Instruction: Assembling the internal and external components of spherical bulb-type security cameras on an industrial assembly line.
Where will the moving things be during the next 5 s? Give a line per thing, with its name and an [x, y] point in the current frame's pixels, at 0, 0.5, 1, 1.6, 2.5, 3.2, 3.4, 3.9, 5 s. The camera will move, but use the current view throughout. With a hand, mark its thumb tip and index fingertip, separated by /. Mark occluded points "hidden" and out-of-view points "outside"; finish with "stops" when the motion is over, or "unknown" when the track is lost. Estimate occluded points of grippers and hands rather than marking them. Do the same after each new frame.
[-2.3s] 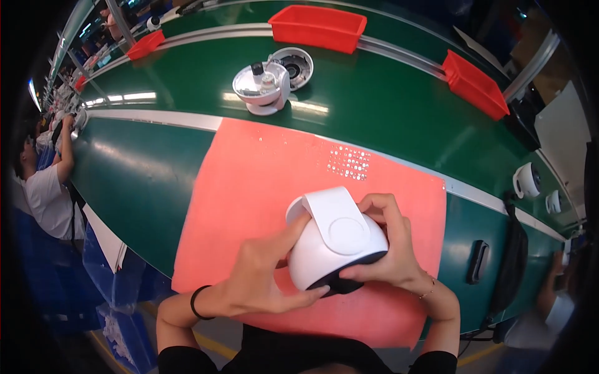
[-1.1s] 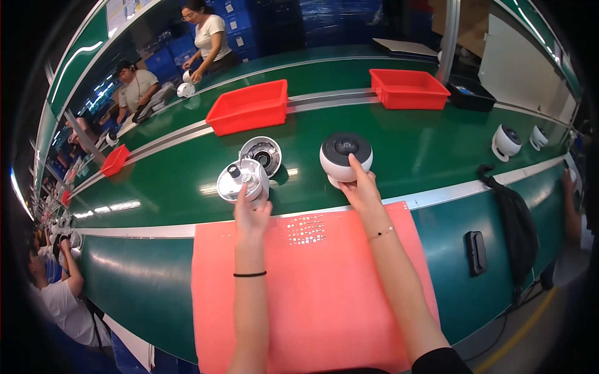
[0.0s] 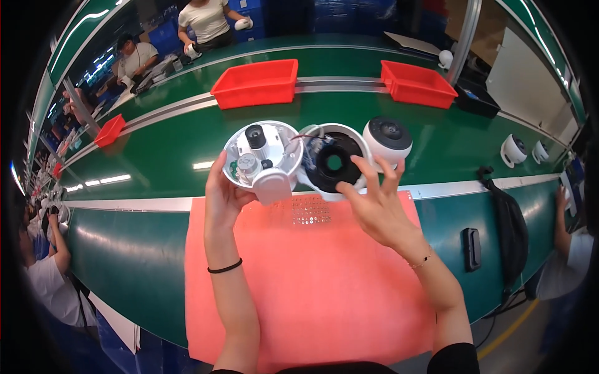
white spherical camera with black face: [271, 161] [311, 297] [336, 311] [326, 310] [317, 305] [312, 303] [314, 305] [304, 275] [305, 153]
left hand: [221, 152]/[249, 154] [337, 261]/[336, 264] [291, 313]/[296, 303] [307, 353]/[289, 328] [288, 328]/[266, 313] [290, 325]/[267, 313] [284, 326]/[264, 311] [302, 322]/[281, 255] [267, 162]/[272, 162]
right hand: [362, 199]/[342, 190] [382, 332]/[379, 321] [369, 339]/[367, 297] [352, 334]/[355, 295] [339, 287]/[365, 286] [328, 331]/[309, 309] [326, 336]/[306, 294] [312, 311]/[322, 241] [315, 147]/[309, 156]

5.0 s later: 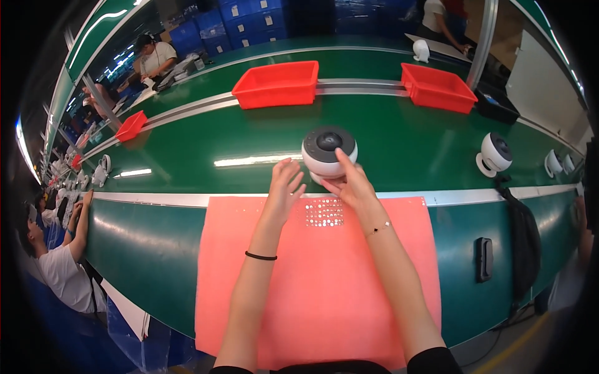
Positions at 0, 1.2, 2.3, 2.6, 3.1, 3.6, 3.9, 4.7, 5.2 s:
white spherical camera with black face: [328, 154] [411, 152] stops
pink foam work mat: [318, 279] [318, 279] [318, 279] [318, 279] [318, 279] [318, 279] [318, 279] [311, 281] [305, 279]
left hand: [289, 161]/[293, 161] [336, 246]/[325, 210] [337, 245]/[327, 209] [337, 245]/[334, 214] [336, 245]/[334, 212] unknown
right hand: [338, 148]/[331, 156] [352, 215]/[345, 199] [362, 205]/[354, 200] [367, 201]/[364, 200] [366, 207]/[367, 200] [364, 211]/[365, 204] [365, 208]/[365, 202] [369, 220]/[361, 216] [364, 233]/[361, 227]

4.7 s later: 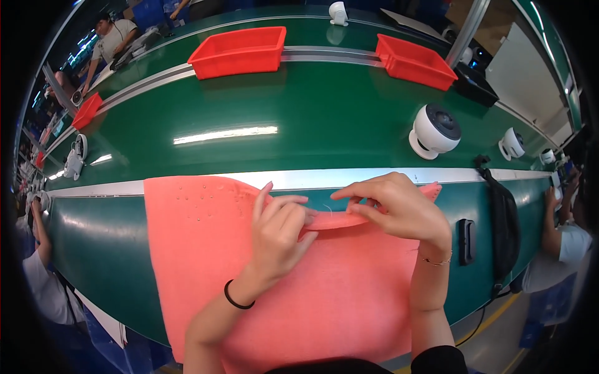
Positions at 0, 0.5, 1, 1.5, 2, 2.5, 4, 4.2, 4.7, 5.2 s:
pink foam work mat: [288, 279] [281, 278] [278, 274] [276, 272] [275, 270] [274, 269] [279, 265] stops
left hand: [310, 229]/[308, 222] [309, 234]/[302, 234] [312, 234]/[305, 226] [310, 224]/[310, 208] [307, 221]/[304, 209] [304, 225]/[303, 213] [302, 201]/[310, 182] [301, 201]/[310, 184] [302, 207]/[311, 187] [332, 237]/[314, 196]
right hand: [358, 209]/[348, 204] [352, 224]/[348, 217] [344, 218]/[342, 212] [339, 209]/[333, 203] [346, 199]/[336, 194] [339, 210]/[330, 199] [326, 186]/[321, 174] [328, 188]/[324, 180] [342, 200]/[326, 187] [341, 202]/[326, 187]

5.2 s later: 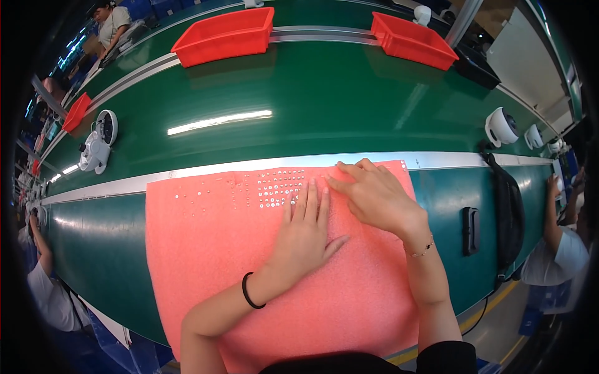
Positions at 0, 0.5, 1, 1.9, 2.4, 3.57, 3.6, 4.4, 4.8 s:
white spherical camera with black face: [96, 146] [96, 146] [96, 146] [96, 146] [96, 146] [109, 143] [111, 140] [104, 197] [121, 232]
left hand: [345, 237]/[323, 192] [346, 234]/[324, 191] [343, 247]/[324, 207] [342, 256]/[322, 214] [339, 270]/[327, 237] [115, 158]/[126, 150] [117, 156]/[128, 149] [123, 156]/[144, 167] [137, 153]/[159, 161]
right hand: [354, 197]/[336, 180] [343, 194]/[341, 190] [326, 197]/[335, 189] [323, 201]/[327, 182] [338, 200]/[335, 179] [319, 222]/[319, 193] [319, 222]/[319, 192] [284, 240]/[250, 227] [332, 276]/[310, 284]

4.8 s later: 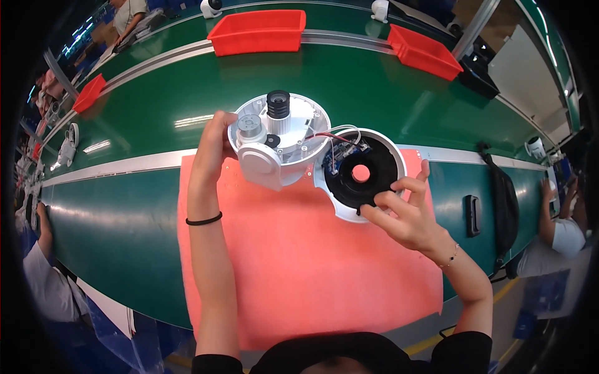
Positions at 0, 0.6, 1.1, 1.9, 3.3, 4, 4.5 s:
white spherical camera with black face: [285, 142] [334, 288] [338, 273] [329, 292] [328, 288] stops
left hand: [227, 113]/[243, 124] [348, 250]/[350, 252] [264, 267]/[270, 271] [334, 350]/[307, 326] [316, 313]/[273, 313] stops
right hand: [380, 211]/[368, 214] [384, 278]/[365, 252] [381, 239]/[354, 255] [385, 315]/[367, 295] [347, 263]/[364, 257] [349, 318]/[332, 296] [343, 323]/[334, 314]

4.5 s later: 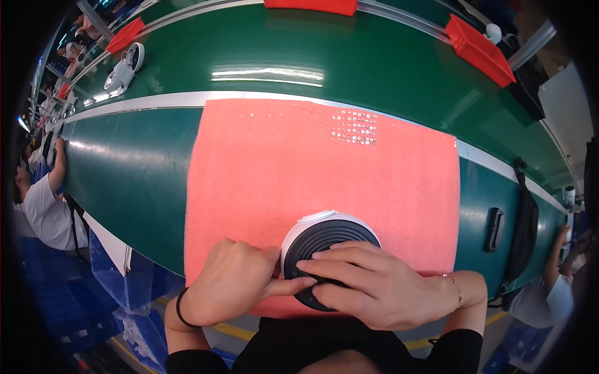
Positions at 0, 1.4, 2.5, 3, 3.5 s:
white spherical camera with black face: [330, 261] [285, 38] [403, 50] stops
left hand: [306, 283]/[264, 271] [201, 59]/[248, 34] [290, 46]/[282, 42] [338, 55]/[334, 45] [334, 52]/[319, 42]
right hand: [334, 305]/[326, 293] [286, 114]/[347, 12] [397, 58]/[414, 66] [340, 56]/[307, 59] [351, 50]/[312, 65]

